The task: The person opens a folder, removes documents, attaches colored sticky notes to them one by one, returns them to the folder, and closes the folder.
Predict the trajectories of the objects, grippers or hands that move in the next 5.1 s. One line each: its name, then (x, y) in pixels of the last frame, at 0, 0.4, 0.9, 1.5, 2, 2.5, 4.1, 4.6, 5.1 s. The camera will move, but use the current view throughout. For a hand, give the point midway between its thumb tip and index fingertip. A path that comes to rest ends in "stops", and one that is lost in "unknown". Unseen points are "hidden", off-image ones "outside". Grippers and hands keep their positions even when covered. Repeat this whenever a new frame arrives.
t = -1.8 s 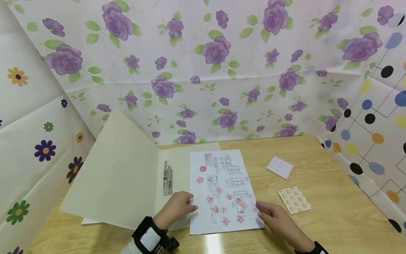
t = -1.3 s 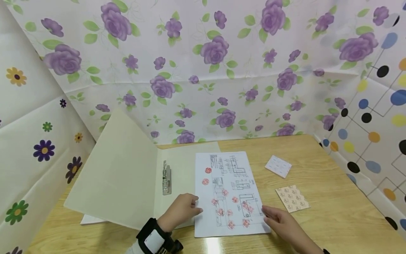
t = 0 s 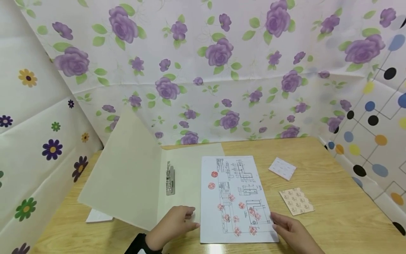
purple sticky note pad: (100, 216) (100, 216) (100, 216) (100, 216) (100, 216) (107, 210) (94, 163) (109, 150) (169, 166)
left hand: (196, 216) (180, 233) (149, 239) (125, 216) (121, 204) (117, 198) (95, 159) (110, 146) (167, 159)

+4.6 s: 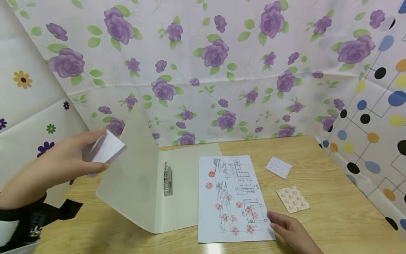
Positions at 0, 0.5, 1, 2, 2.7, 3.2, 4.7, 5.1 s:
purple sticky note pad: (107, 150) (166, 162) (207, 185) (224, 192) (226, 193) (226, 194) (222, 187) (225, 188)
left hand: (107, 147) (164, 159) (200, 178) (221, 189) (224, 189) (226, 180) (217, 182) (221, 188)
right hand: (264, 215) (264, 212) (241, 206) (228, 193) (227, 193) (224, 193) (230, 196) (230, 196)

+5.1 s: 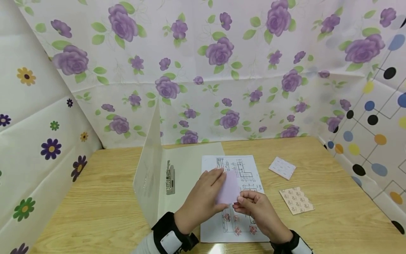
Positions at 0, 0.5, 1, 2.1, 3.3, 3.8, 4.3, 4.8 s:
purple sticky note pad: (229, 188) (228, 189) (227, 199) (227, 201) (232, 197) (235, 197) (248, 192) (288, 183)
single purple sticky note: hidden hidden (227, 186) (219, 186) (213, 180) (211, 177) stops
left hand: (224, 188) (223, 191) (222, 187) (210, 183) (202, 175) stops
right hand: (233, 196) (231, 195) (233, 196) (233, 199) (238, 200) (243, 200) (258, 196) (295, 191)

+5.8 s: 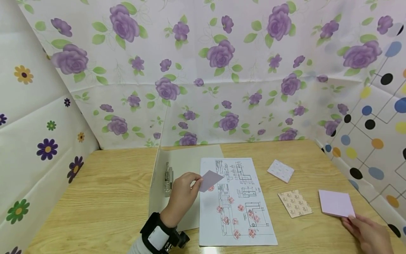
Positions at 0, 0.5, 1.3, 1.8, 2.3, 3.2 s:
single purple sticky note: (210, 181) (210, 181) (209, 182) (213, 182) (216, 181) (220, 182)
left hand: (200, 179) (200, 179) (199, 180) (204, 180) (208, 180) (210, 183)

